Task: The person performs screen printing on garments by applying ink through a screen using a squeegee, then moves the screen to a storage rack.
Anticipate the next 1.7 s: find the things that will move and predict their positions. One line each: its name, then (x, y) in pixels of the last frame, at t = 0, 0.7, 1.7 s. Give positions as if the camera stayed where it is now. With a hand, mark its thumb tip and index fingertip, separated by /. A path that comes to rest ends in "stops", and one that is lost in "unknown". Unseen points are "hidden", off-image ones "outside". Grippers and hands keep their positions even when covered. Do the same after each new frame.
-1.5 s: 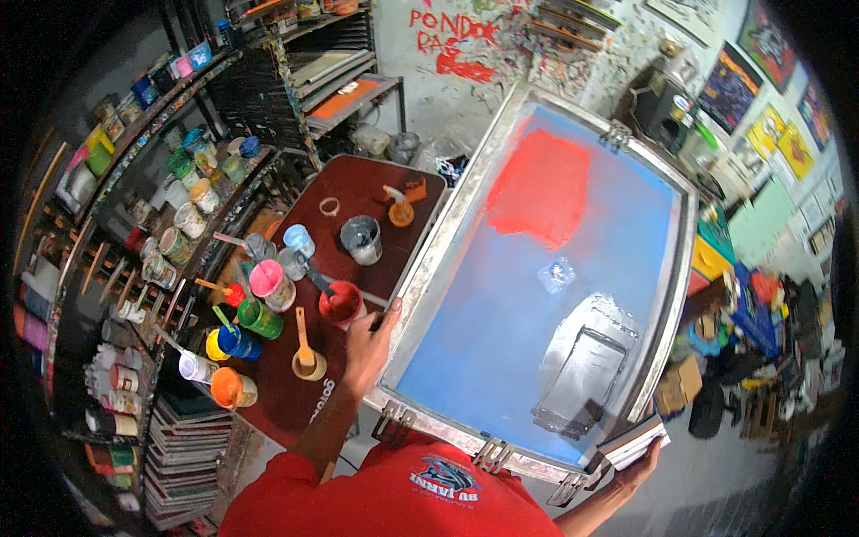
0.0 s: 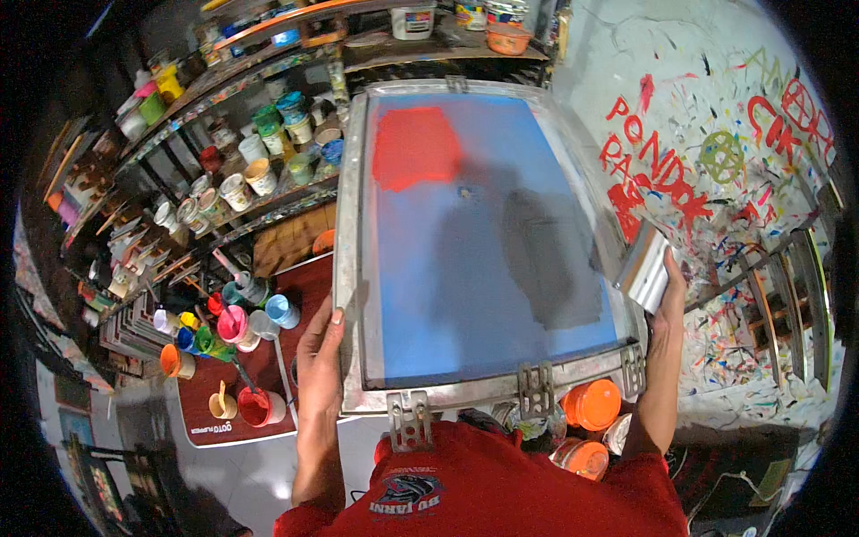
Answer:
blue printing screen with metal frame: (483, 235) (507, 169) (471, 110)
metal-handled squeegee: (646, 267) (624, 163) (550, 135)
left hand: (334, 314)/(335, 297) (372, 238)/(355, 223) (354, 152)/(326, 141)
right hand: (666, 248)/(649, 245) (638, 145)/(624, 150) (562, 189)/(563, 162)

